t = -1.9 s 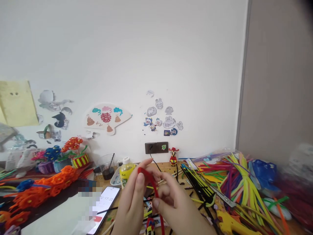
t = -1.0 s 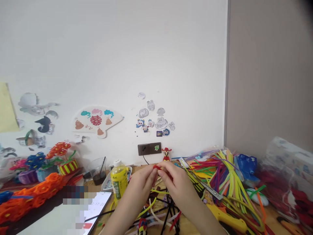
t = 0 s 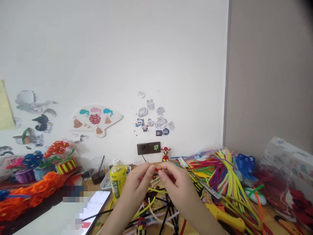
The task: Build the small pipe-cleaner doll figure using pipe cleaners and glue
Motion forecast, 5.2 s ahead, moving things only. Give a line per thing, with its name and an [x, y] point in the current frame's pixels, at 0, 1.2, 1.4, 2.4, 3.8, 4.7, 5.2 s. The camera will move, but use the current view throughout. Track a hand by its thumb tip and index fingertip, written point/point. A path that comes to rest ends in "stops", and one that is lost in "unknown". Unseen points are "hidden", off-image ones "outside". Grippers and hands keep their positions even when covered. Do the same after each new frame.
long red pipe cleaner: [156, 170] [157, 173] [158, 171] [157, 175] [206, 169] [151, 189] [135, 166]
left hand: [155, 166]/[150, 182] [156, 164]/[151, 177] [158, 167]/[154, 179] [155, 174]/[155, 186] unknown
right hand: [159, 172]/[154, 172] [155, 176]/[157, 174] [157, 173]/[157, 175] [159, 174]/[157, 184] [214, 147]/[209, 145] [152, 190]/[151, 197] [174, 168]/[170, 168]

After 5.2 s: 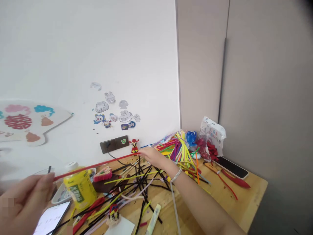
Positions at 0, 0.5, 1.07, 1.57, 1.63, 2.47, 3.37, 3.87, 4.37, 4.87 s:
long red pipe cleaner: [97, 165] [118, 146] [155, 174] [151, 149] [153, 152] [171, 155] [183, 184] [181, 183] [181, 164] [175, 160]
right hand: [140, 156]/[137, 157] [176, 157]/[176, 157] [183, 169]/[183, 165] [182, 162]/[180, 158] [179, 161]/[177, 158] [162, 163]/[159, 171] [155, 173]/[153, 178] [155, 172]/[153, 178] [161, 164]/[159, 170] [158, 166]/[158, 173]

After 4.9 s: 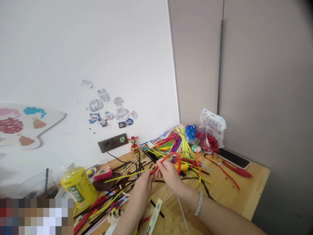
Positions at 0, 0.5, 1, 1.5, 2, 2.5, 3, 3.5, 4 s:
long red pipe cleaner: [175, 154] [160, 158] [178, 155] [179, 154] [175, 158] [163, 182] [157, 184] [159, 183] [159, 177]
left hand: [153, 175]/[156, 178] [153, 172]/[152, 178] [154, 174]/[156, 178] [151, 180]/[155, 178] [151, 175]/[155, 186] [139, 203]/[142, 216] [138, 207]/[145, 213] [140, 210]/[145, 210] [139, 212]/[145, 214]
right hand: [157, 161]/[157, 168] [153, 170]/[153, 174] [154, 167]/[157, 172] [152, 170]/[155, 174] [152, 175]/[153, 177] [141, 200]/[142, 198] [140, 203]/[140, 202] [140, 203]/[140, 205] [141, 202]/[140, 206]

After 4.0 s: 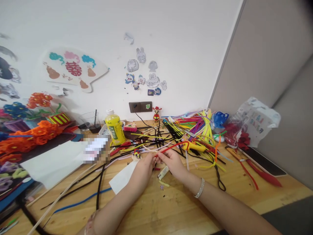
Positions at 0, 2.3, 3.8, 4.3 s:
long red pipe cleaner: [177, 144] [156, 127] [152, 128] [160, 129]
left hand: [155, 160]/[158, 163] [150, 149]/[148, 151] [141, 144]/[140, 149] [144, 145]/[145, 151]
right hand: [158, 154]/[157, 157] [199, 141]/[198, 135] [170, 157]/[168, 151] [167, 155]/[167, 152]

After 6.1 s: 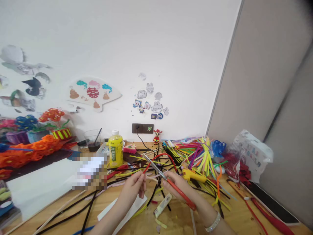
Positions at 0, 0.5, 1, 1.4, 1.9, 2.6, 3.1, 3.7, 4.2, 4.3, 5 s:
long red pipe cleaner: [160, 155] [171, 165] stops
short red pipe cleaner piece: hidden [145, 169] [150, 170] [157, 176] [158, 181] [154, 178] [155, 179] [154, 193] [155, 181] stops
red-handled scissors: [166, 179] [179, 167] [208, 164] [213, 171] stops
left hand: [148, 173]/[145, 183] [147, 172]/[145, 181] [150, 174]/[149, 183] [157, 181]/[155, 190] [158, 184]/[156, 194] [154, 178]/[151, 189] [153, 178]/[153, 188] [151, 194]/[149, 203] [154, 181]/[151, 193] [156, 183]/[152, 196] [153, 180]/[151, 192]
right hand: [162, 183]/[164, 183] [173, 167]/[174, 170] [208, 165]/[208, 165] [161, 173]/[159, 176] [162, 174]/[162, 177] [158, 180]/[157, 184] [159, 179]/[158, 182] [159, 194]/[159, 200] [158, 179]/[157, 184] [159, 178]/[158, 185] [160, 178]/[159, 188]

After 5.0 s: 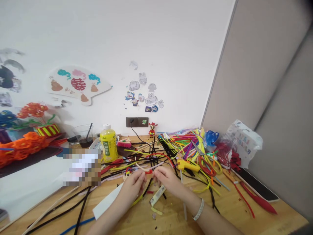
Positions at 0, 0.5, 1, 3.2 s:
short red pipe cleaner piece: [149, 172] [153, 190] [151, 174] [153, 181]
left hand: [147, 172]/[146, 184] [152, 186]/[147, 198] [151, 177]/[152, 184] unknown
right hand: [155, 170]/[154, 179] [157, 191]/[164, 193] [153, 176]/[154, 185] [155, 182]/[154, 184]

